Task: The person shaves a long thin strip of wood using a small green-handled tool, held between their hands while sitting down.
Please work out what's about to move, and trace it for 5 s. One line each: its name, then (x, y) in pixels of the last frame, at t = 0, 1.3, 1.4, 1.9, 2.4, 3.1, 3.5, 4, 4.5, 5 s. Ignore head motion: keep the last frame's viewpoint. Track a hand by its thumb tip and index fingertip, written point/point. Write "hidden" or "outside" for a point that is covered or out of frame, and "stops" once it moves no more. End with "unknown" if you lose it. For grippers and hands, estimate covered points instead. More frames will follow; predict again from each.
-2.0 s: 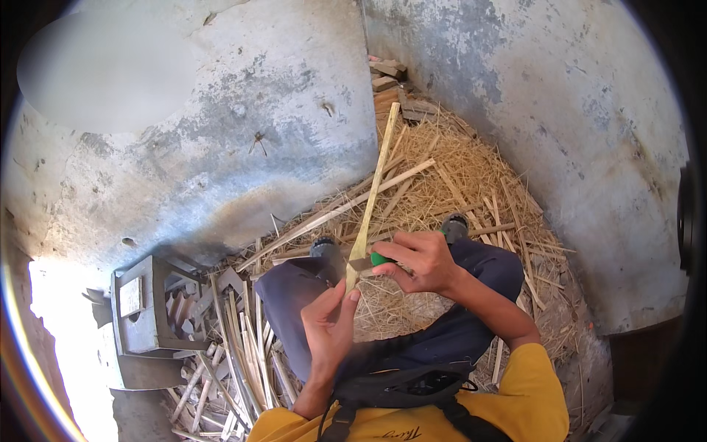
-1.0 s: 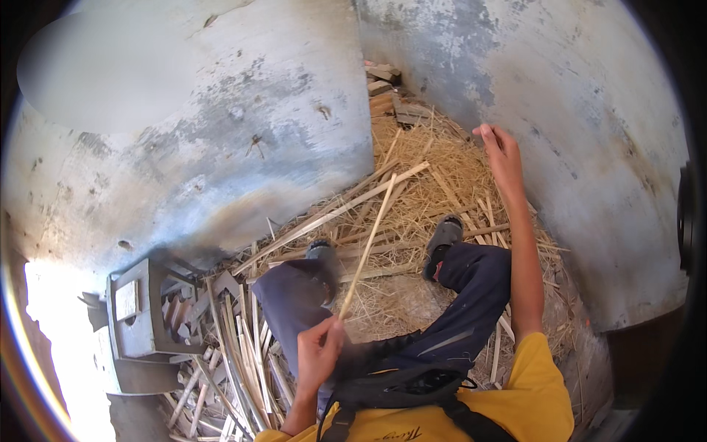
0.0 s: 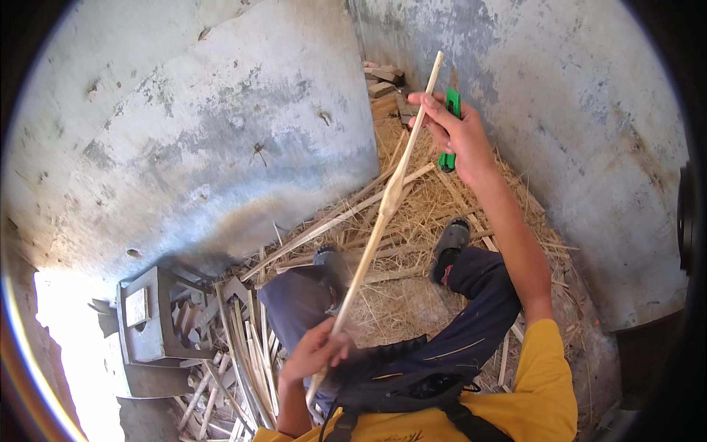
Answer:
long thin wooden strip: (370, 249) (214, 166) (233, 149) (361, 127) (396, 126) (385, 132) (383, 135) (406, 176) (406, 168) (389, 142)
green-handled utility knife: (452, 116) (416, 257) (406, 271) (441, 202) (418, 218) (388, 256) (383, 256) (459, 155) (421, 211) (388, 268)
left hand: (346, 335)/(355, 329) (195, 203)/(174, 184) (320, 231)/(297, 188) (368, 266)/(374, 245) (365, 270)/(374, 273) (358, 276)/(364, 284) (353, 280)/(357, 290) (359, 318)/(355, 323) (366, 292)/(364, 297) (354, 279)/(366, 291)
right hand: (424, 100)/(413, 97) (397, 264)/(389, 271) (387, 279)/(376, 279) (413, 202)/(399, 182) (395, 228)/(394, 206) (382, 270)/(379, 243) (377, 267)/(374, 243) (454, 164)/(446, 151) (387, 217)/(380, 201) (381, 283)/(383, 259)

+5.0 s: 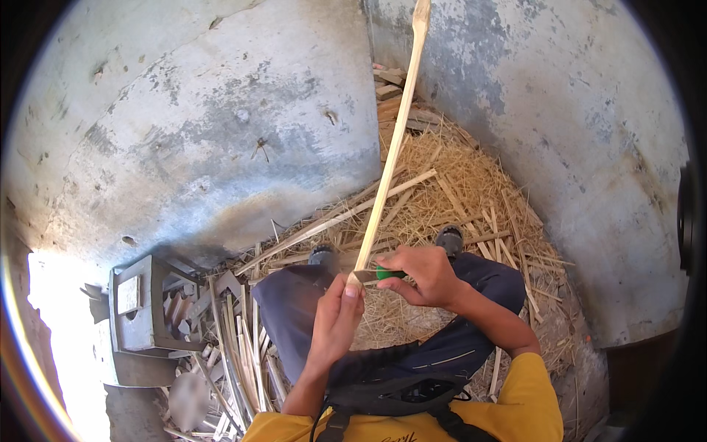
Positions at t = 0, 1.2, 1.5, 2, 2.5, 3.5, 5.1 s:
long thin wooden strip: (395, 146) (427, 175) (408, 172) (373, 156) (376, 157) (378, 165) (355, 159)
green-handled utility knife: (387, 273) (437, 210) (427, 207) (381, 268) (382, 273) (392, 242) (379, 264)
left hand: (352, 282)/(363, 295) (361, 299)/(362, 305) (365, 290)/(367, 299) (380, 290)/(361, 289) (377, 284)/(369, 279) (369, 303)/(360, 290) (339, 284)/(349, 303)
right hand: (379, 287)/(382, 264) (422, 207)/(405, 202) (413, 207)/(405, 204) (374, 283)/(380, 270) (379, 285)/(380, 281) (385, 253)/(382, 251) (372, 277)/(375, 258)

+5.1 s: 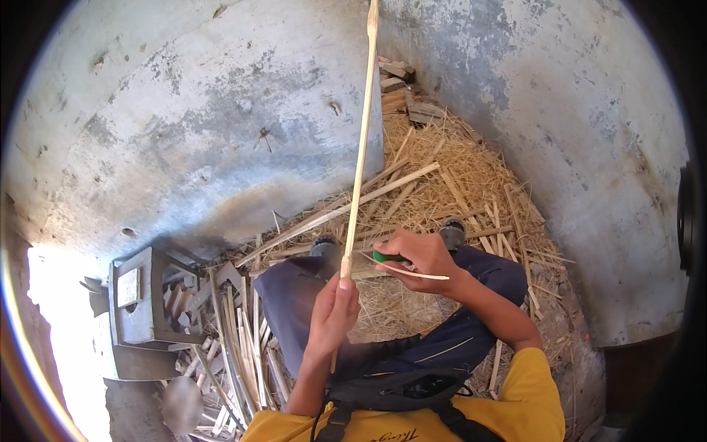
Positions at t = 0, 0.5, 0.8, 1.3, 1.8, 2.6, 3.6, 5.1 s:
long thin wooden strip: (362, 149) (380, 148) (380, 148) (376, 144) (409, 192) (380, 188) (314, 174) (372, 147)
green-handled utility knife: (386, 256) (378, 257) (383, 256) (379, 251) (461, 152) (428, 134) (448, 325) (375, 265)
left hand: (345, 276)/(354, 296) (352, 280)/(356, 294) (351, 282)/(353, 295) (348, 284)/(350, 297) (354, 322)/(354, 324) (343, 320)/(341, 328) (306, 302)/(303, 313) (349, 287)/(353, 299)
right hand: (378, 270)/(381, 250) (375, 271)/(375, 251) (375, 269)/(374, 248) (373, 258)/(373, 238) (446, 145)/(451, 137) (410, 132)/(416, 123) (459, 334)/(452, 323) (372, 276)/(367, 251)

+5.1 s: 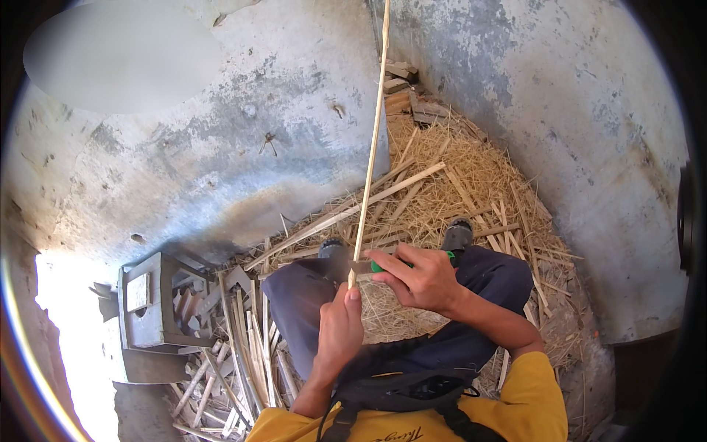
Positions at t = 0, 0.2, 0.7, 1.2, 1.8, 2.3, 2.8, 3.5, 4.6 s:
long thin wooden strip: (373, 149) (372, 150) (394, 187) (395, 179) (406, 180) (385, 179) (326, 177) (414, 166) (376, 153)
green-handled utility knife: (379, 265) (381, 257) (418, 185) (456, 176) (438, 178) (480, 158) (475, 160) (443, 186) (378, 263)
left hand: (354, 288)/(359, 299) (354, 290)/(355, 301) (359, 317)/(359, 323) (353, 324)/(346, 334) (360, 297)/(358, 299) (337, 300)/(342, 312) (324, 296)/(329, 309) (363, 296)/(364, 299) (347, 285)/(352, 299)
right hand: (377, 277)/(371, 251) (378, 268)/(372, 245) (417, 187)/(417, 174) (445, 146)/(428, 153) (411, 177)/(403, 172) (458, 151)/(451, 149) (460, 161)/(460, 140) (412, 188)/(403, 174) (376, 273)/(377, 258)

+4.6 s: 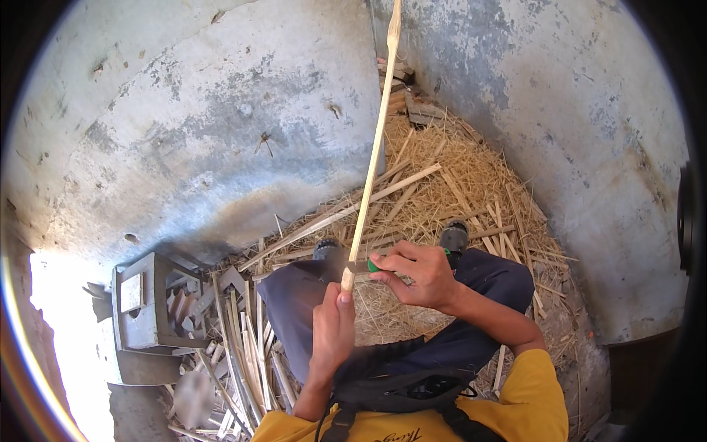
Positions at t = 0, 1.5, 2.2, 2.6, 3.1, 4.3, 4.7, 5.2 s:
long thin wooden strip: (374, 155) (392, 198) (387, 173) (375, 146) (372, 143) (383, 196) (391, 204) (385, 178)
green-handled utility knife: (377, 265) (433, 156) (413, 187) (389, 258) (376, 263) (422, 186) (441, 152) (417, 185)
left hand: (344, 288)/(349, 301) (341, 334)/(338, 342) (346, 314)/(345, 321) (351, 292)/(350, 294) (354, 290)/(352, 295) (349, 324)/(347, 334) (347, 336)/(344, 345) (347, 310)/(353, 313)
right hand: (374, 276)/(375, 261) (423, 157)/(423, 148) (415, 189)/(404, 183) (377, 269)/(381, 251) (371, 274)/(374, 257) (409, 179)/(416, 177) (428, 146)/(429, 147) (418, 189)/(408, 183)

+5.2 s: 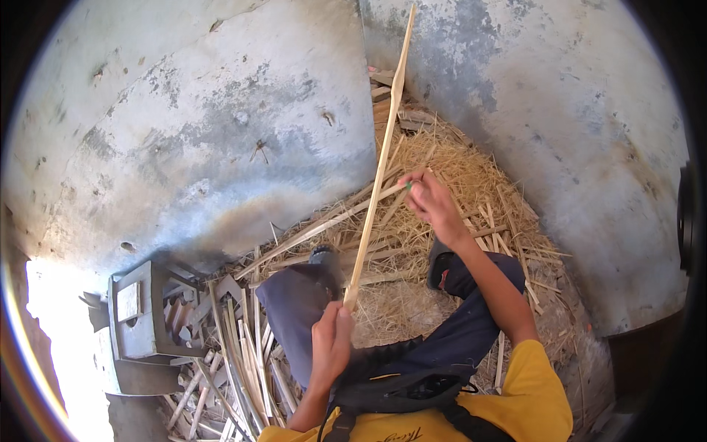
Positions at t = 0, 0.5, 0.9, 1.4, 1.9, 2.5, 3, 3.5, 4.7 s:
long thin wooden strip: (379, 180) (371, 155) (371, 156) (403, 191) (369, 160) (374, 156) (407, 198) (382, 173) (390, 195)
green-handled utility knife: (410, 186) (375, 260) (373, 255) (455, 161) (386, 246) (374, 261) (444, 160) (409, 214) (440, 150)
left hand: (346, 310)/(352, 313) (348, 289)/(346, 277) (347, 288)/(345, 278) (355, 321)/(354, 312) (344, 297)/(339, 290) (345, 294)/(339, 285) (356, 324)/(353, 317) (348, 306)/(340, 299) (347, 324)/(340, 321)
right hand: (411, 189)/(401, 184) (368, 270)/(371, 252) (368, 266)/(371, 249) (439, 155)/(441, 161) (378, 252)/(379, 236) (366, 273)/(369, 256) (428, 157)/(429, 156) (398, 215)/(396, 207) (418, 152)/(421, 151)

